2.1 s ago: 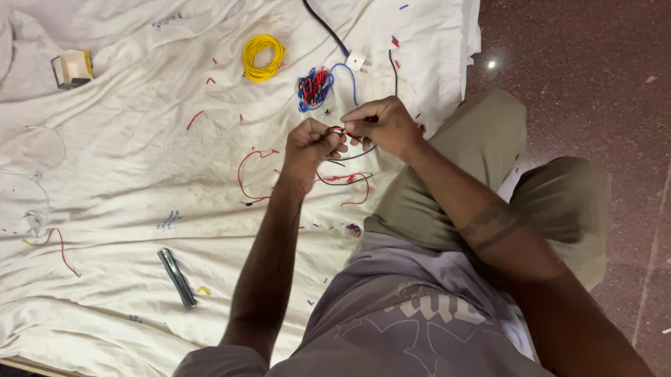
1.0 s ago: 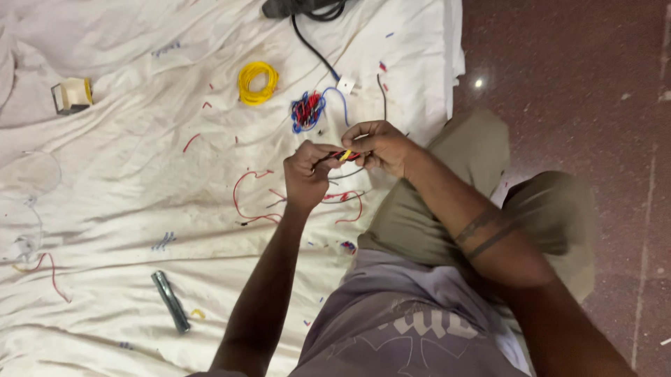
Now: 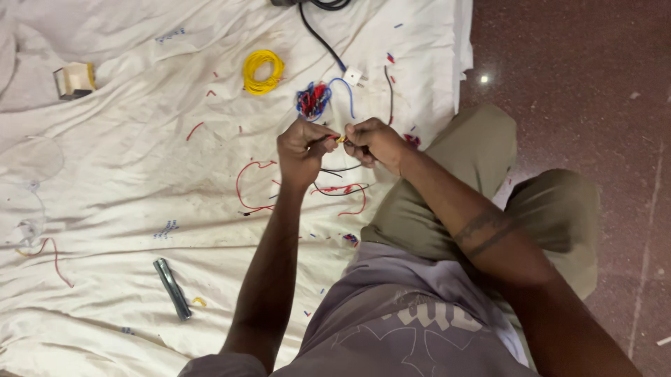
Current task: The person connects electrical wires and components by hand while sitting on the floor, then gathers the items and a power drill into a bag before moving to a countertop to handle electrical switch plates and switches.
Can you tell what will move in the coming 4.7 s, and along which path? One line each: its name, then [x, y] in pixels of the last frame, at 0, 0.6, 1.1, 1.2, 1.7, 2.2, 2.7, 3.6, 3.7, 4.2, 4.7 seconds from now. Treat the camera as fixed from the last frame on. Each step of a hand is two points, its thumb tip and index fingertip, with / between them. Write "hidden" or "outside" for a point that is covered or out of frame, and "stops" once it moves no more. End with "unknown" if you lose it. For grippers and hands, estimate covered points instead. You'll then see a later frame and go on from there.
red, black and yellow wire bundle: [341, 138] [333, 135] [334, 142] [329, 132] [326, 153] [340, 155] [324, 156] [310, 112] [306, 104] [308, 104] [316, 104]
long black wire: [359, 165] [359, 165] [359, 165] [359, 165] [359, 165] [359, 165] [359, 165] [359, 165] [359, 165] [372, 144] [372, 150]
left hand: [330, 140]/[327, 136] [322, 130]/[322, 134] [324, 142]/[316, 142] [317, 136]/[311, 136] [319, 156]/[329, 155] [327, 165]/[329, 162] [320, 169]/[321, 183] [314, 126]/[315, 121] [308, 112]/[303, 109] [305, 112]/[298, 108] [300, 146]/[310, 139]
right hand: [346, 129]/[350, 151] [342, 141]/[346, 130] [337, 139]/[341, 154] [339, 161]/[338, 119] [337, 162]/[329, 137] [339, 148]/[342, 157] [342, 160]/[323, 147] [359, 115]/[360, 109] [363, 110]/[369, 108] [380, 94]/[386, 99] [368, 130]/[367, 125]

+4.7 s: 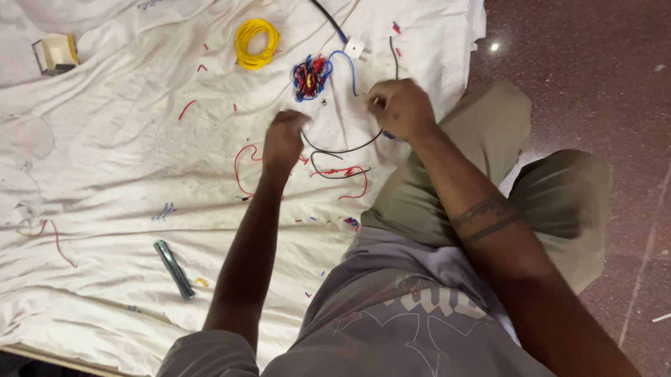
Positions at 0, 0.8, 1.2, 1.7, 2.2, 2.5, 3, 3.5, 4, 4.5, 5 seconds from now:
long black wire: [375, 137] [360, 106] [338, 145] [348, 107] [338, 151] [351, 156] [351, 137] [367, 107] [384, 131] [339, 137] [344, 135]
left hand: [298, 125]/[308, 117] [328, 148]/[337, 157] [307, 106]/[317, 100] [296, 133]/[313, 124] [323, 128]/[335, 135] [322, 138]/[341, 142] [322, 117]/[332, 118] [341, 99]/[340, 97] [351, 132]/[359, 139] [310, 86]/[314, 78] [314, 92]/[323, 91]
right hand: [371, 108]/[370, 103] [364, 80]/[369, 79] [339, 150]/[338, 151] [354, 109]/[347, 108] [337, 145]/[332, 139] [341, 127]/[339, 120] [374, 113]/[364, 97] [356, 108]/[348, 88] [362, 106]/[358, 101] [358, 151]/[333, 144] [352, 136]/[343, 129]

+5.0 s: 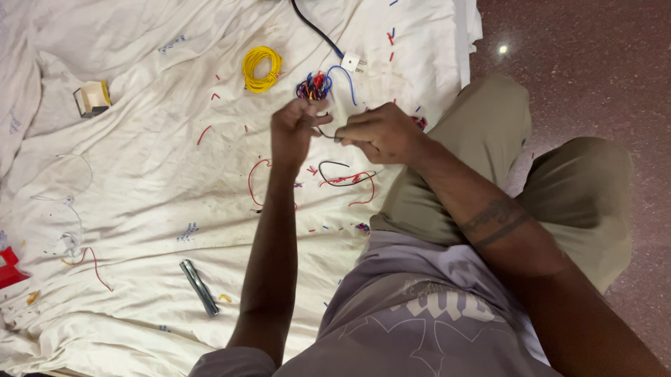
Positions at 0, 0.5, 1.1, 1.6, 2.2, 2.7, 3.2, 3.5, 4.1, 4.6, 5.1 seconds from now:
long black wire: [324, 134] [335, 107] [340, 129] [341, 112] [344, 112] [335, 140] [339, 138] [338, 139] [352, 121] [318, 128] [325, 131]
left hand: [312, 107]/[321, 106] [320, 109]/[337, 116] [335, 130]/[345, 133] [331, 101]/[342, 99] [340, 113]/[348, 125] [330, 134]/[337, 137] [333, 135]/[343, 126] [335, 142]/[344, 141] [334, 131]/[343, 118] [323, 132]/[324, 126] [324, 139]/[331, 134]
right hand: [348, 143]/[339, 137] [363, 126]/[345, 116] [349, 111]/[355, 103] [348, 130]/[349, 127] [349, 125]/[343, 117] [342, 137]/[339, 130] [350, 134]/[341, 133] [353, 130]/[337, 128] [358, 107]/[359, 114] [334, 131]/[317, 114] [340, 127]/[337, 127]

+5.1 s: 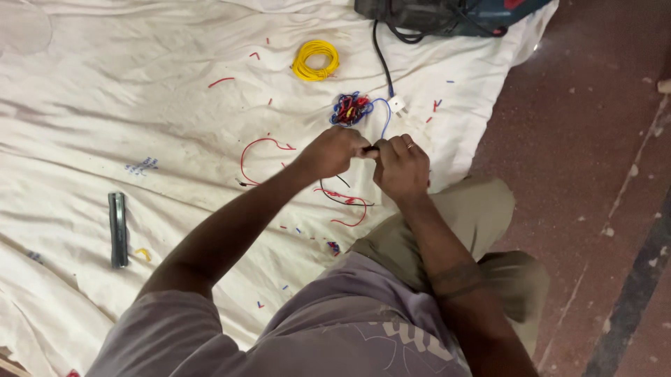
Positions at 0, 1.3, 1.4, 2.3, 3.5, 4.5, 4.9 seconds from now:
long black wire: [369, 149] [362, 155] [372, 150] [345, 120] stops
long red wire: [242, 154] [242, 154] [242, 154] [242, 154] [370, 138] [403, 125] [377, 136]
left hand: [353, 152]/[360, 152] [356, 157]/[362, 158] [365, 152]/[370, 153] [316, 107]/[308, 105] [364, 160]/[378, 173] [395, 136]/[416, 141] [376, 137]/[381, 132]
right hand: [378, 151]/[377, 150] [365, 155]/[372, 160] [379, 145]/[383, 158] [384, 154]/[389, 158] [407, 132]/[402, 124] [390, 156]/[386, 156] [382, 167]/[378, 173]

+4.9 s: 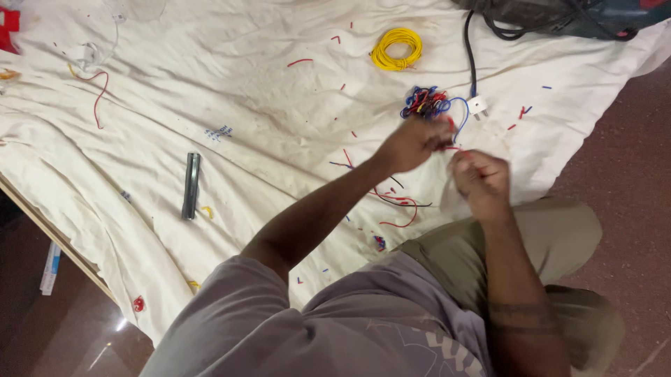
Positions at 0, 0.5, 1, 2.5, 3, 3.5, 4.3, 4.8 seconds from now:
long red wire: [450, 136] [457, 126] hidden [442, 159] [457, 161] [437, 152] [448, 147] [444, 151]
left hand: [449, 136]/[455, 132] [459, 110]/[476, 114] [456, 126]/[457, 144] [431, 155]/[433, 164] [442, 159]/[443, 153] [420, 146]/[425, 155] [434, 142]/[436, 146] [429, 141]/[429, 155]
right hand: [449, 169]/[443, 175] [436, 164]/[440, 168] [444, 151]/[446, 146] [458, 157]/[450, 146] [463, 147]/[455, 152] [436, 161]/[446, 144] [448, 150]/[447, 146] [443, 156]/[453, 147]

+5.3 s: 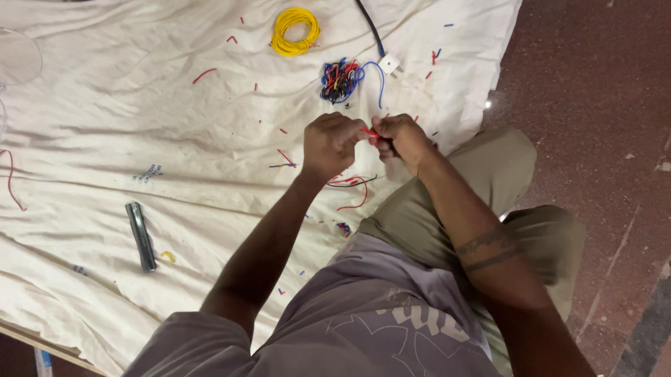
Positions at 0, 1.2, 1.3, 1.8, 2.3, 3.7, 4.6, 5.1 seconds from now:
long red wire: [372, 134] [364, 122] [360, 121] [374, 131] [353, 119] [361, 127] [353, 132] [345, 129]
left hand: [359, 132]/[359, 130] [349, 115]/[354, 123] [344, 111]/[347, 124] [355, 131]/[363, 132] [339, 116]/[343, 133] [352, 120]/[357, 130] [345, 125]/[355, 139] [356, 139]/[352, 137]
right hand: [374, 120]/[372, 132] [364, 136]/[368, 108] [365, 133]/[364, 103] [382, 125]/[379, 132] [360, 138]/[364, 104] [365, 138]/[367, 120] [358, 143]/[359, 122] [368, 140]/[357, 119]

